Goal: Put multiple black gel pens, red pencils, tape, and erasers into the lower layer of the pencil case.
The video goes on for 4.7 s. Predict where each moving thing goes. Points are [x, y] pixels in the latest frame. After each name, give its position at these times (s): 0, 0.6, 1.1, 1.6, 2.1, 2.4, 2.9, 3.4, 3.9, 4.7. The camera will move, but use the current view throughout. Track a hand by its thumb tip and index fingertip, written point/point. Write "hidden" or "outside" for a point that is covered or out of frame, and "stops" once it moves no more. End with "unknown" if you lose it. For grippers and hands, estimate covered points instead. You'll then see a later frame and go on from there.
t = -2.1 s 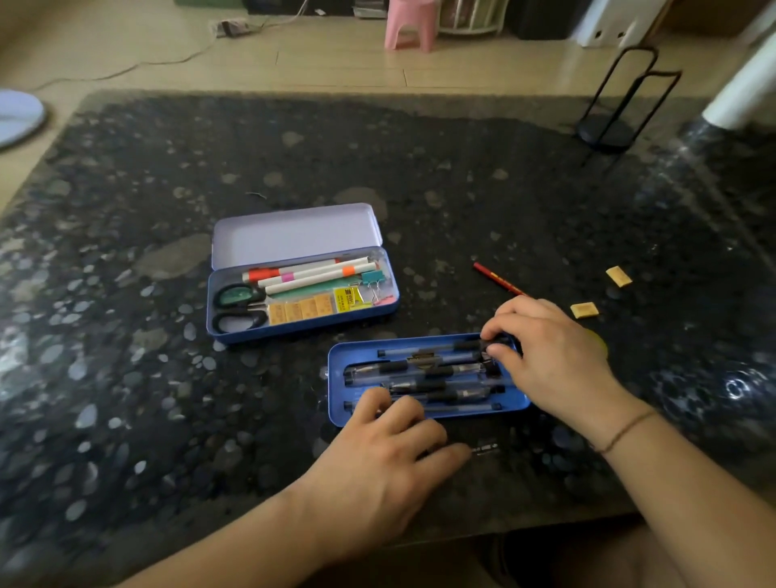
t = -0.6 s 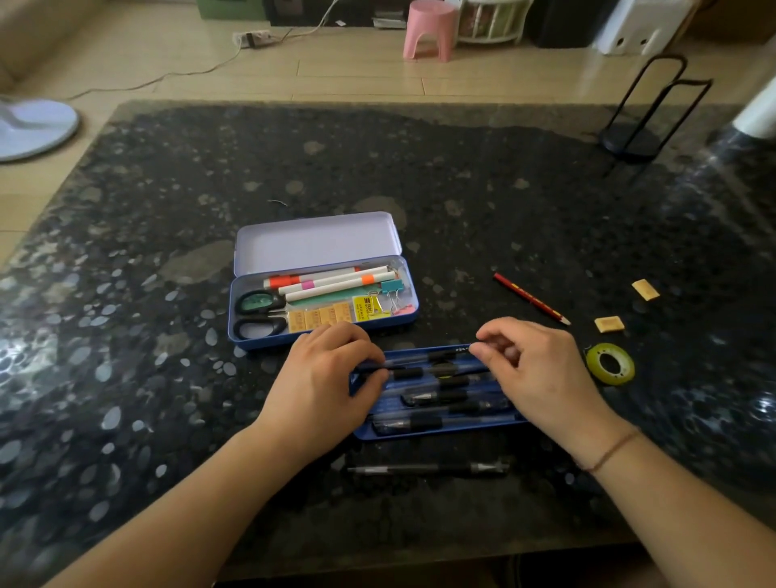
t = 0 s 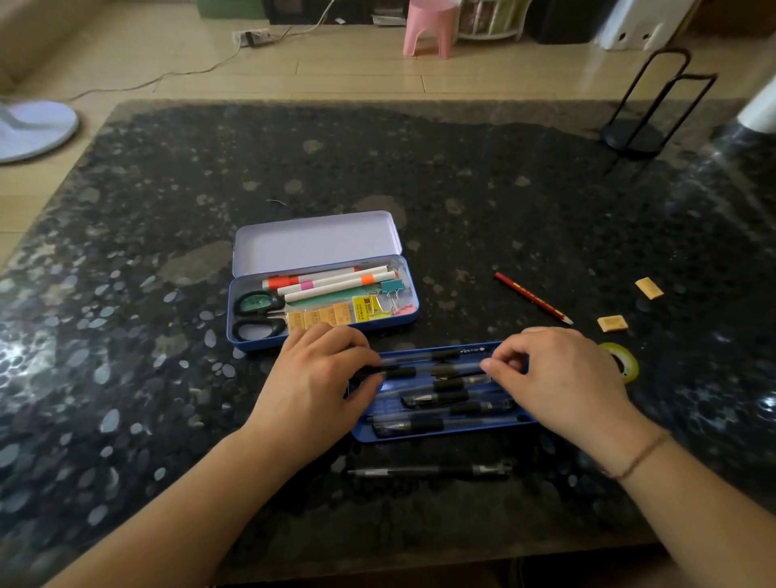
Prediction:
blue pencil case tray: [446, 392] [446, 392] [446, 392] [444, 385] [442, 384] [439, 384] stops
black gel pen: [421, 370] [418, 363] [408, 358] stops
black gel pen: [439, 383] [440, 380] [432, 378] [428, 368] [418, 363] stops
black gel pen: [458, 395] [458, 395] [458, 395] [458, 395] [430, 377] [418, 376] [412, 374] stops
left hand: [381, 374]/[379, 364] [376, 368]/[376, 351] [383, 378]/[379, 377] [386, 377]/[384, 371] [397, 387]/[393, 378] [373, 383]/[368, 379] [379, 391]/[374, 349] [385, 394]/[380, 350] [384, 390]/[375, 362] [383, 388]/[372, 359]
right hand: [479, 356]/[489, 361] [493, 374]/[487, 367] [475, 373]/[485, 376] [509, 379]/[497, 370] [479, 367]/[477, 357] [474, 367]/[483, 366] [471, 355]/[474, 328] [479, 366]/[483, 365] [467, 360]/[468, 341] [467, 357]/[468, 349]

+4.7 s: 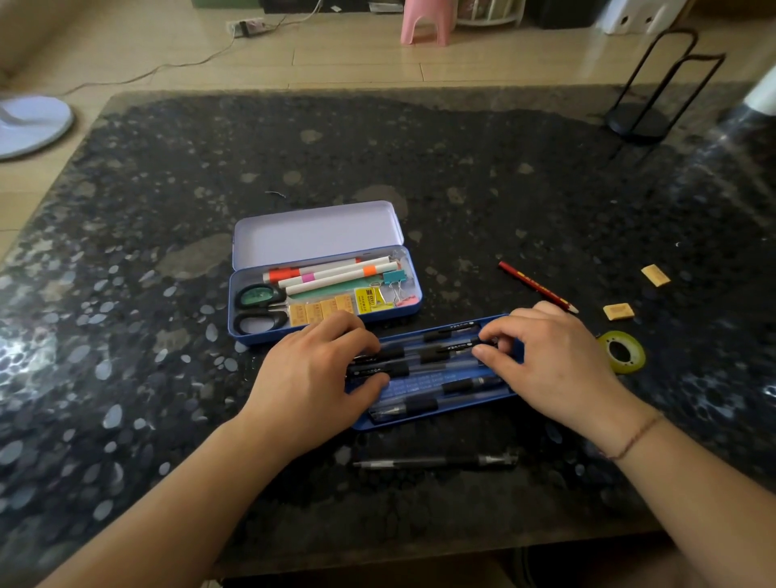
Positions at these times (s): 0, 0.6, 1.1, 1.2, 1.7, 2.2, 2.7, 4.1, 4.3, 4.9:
red pencil: [537, 286] [537, 286] [537, 286] [537, 286] [537, 286] [537, 286] [537, 286] [537, 286] [533, 297] [525, 305]
black gel pen: [435, 462] [435, 462] [435, 462] [435, 462] [435, 462] [435, 462] [435, 462] [435, 462] [435, 462] [455, 467]
black gel pen: [443, 388] [443, 388] [442, 388] [440, 385] [430, 374] [429, 370] [420, 370] stops
black gel pen: [435, 401] [435, 401] [435, 401] [435, 401] [435, 401] [435, 401] [434, 392] [419, 380] [412, 382] [412, 382]
left hand: [387, 380]/[376, 351] [388, 379]/[375, 353] [389, 379]/[378, 347] [387, 378]/[376, 345] [380, 389]/[379, 376] [384, 378]/[377, 372] [390, 383]/[382, 371] [396, 400]/[391, 355] [399, 429]/[398, 343] [449, 481]/[441, 464]
right hand: [472, 347]/[473, 339] [481, 338]/[475, 315] [485, 374]/[484, 366] [484, 371]/[485, 366] [474, 358]/[480, 362] [474, 367]/[486, 360] [491, 368]/[491, 362] [547, 314]/[564, 280] [550, 299]/[555, 292] [538, 311]/[545, 299]

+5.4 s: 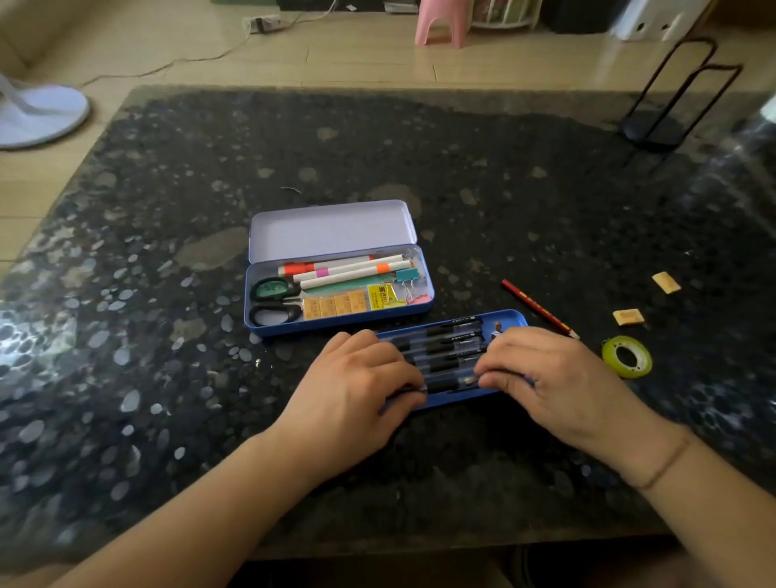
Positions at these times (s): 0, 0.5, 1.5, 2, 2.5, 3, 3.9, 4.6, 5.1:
red pencil: [540, 309] [540, 309] [406, 404] [417, 399] stops
yellow-green tape roll: [627, 356] [627, 356] [627, 356] [628, 355] [512, 335] [500, 333] stops
tan eraser: [628, 316] [628, 316] [628, 316] [628, 316] [628, 316] [626, 318] [500, 361] stops
tan eraser: [666, 282] [666, 282] [666, 282] [666, 282] [666, 282] [666, 282] [666, 282] [603, 296] [518, 368]
left hand: [426, 395]/[422, 387] [425, 397]/[426, 391] [356, 340]/[377, 318] [434, 416]/[442, 341] [433, 416]/[441, 342] [431, 412]/[426, 329] [420, 413]/[419, 327] stops
right hand: [477, 383]/[469, 375] [472, 383]/[468, 375] [437, 401]/[433, 387] [591, 386]/[592, 335] [505, 353]/[494, 302] [617, 338]/[596, 307] [495, 369]/[496, 365] [612, 306]/[592, 285] [520, 361]/[498, 339]

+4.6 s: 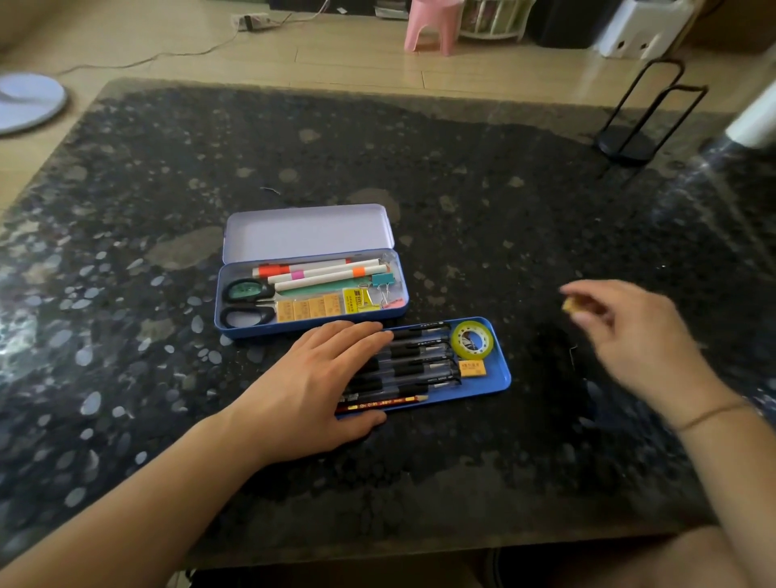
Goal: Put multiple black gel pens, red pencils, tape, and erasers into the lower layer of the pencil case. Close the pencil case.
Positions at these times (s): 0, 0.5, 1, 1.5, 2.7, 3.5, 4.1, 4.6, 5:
blue pencil case tray: [417, 366] [416, 367] [416, 367] [418, 366] [407, 366] [313, 280] [320, 286] stops
tan eraser: [571, 304] [487, 375] [476, 386] [377, 293] stops
left hand: [387, 418]/[391, 329] [388, 416]/[393, 329] [388, 418]/[395, 328] [387, 419]/[393, 326] [384, 413]/[382, 305] [268, 323]/[273, 226] [278, 330]/[279, 235] [250, 257]/[235, 200] [127, 174]/[178, 192]
right hand: [580, 314]/[561, 294] [489, 367]/[469, 345] [488, 386]/[466, 370] [476, 375]/[478, 327] [482, 364]/[486, 341] [391, 271]/[387, 261] [378, 282]/[392, 267] [381, 243]/[396, 260] [413, 185]/[395, 197]

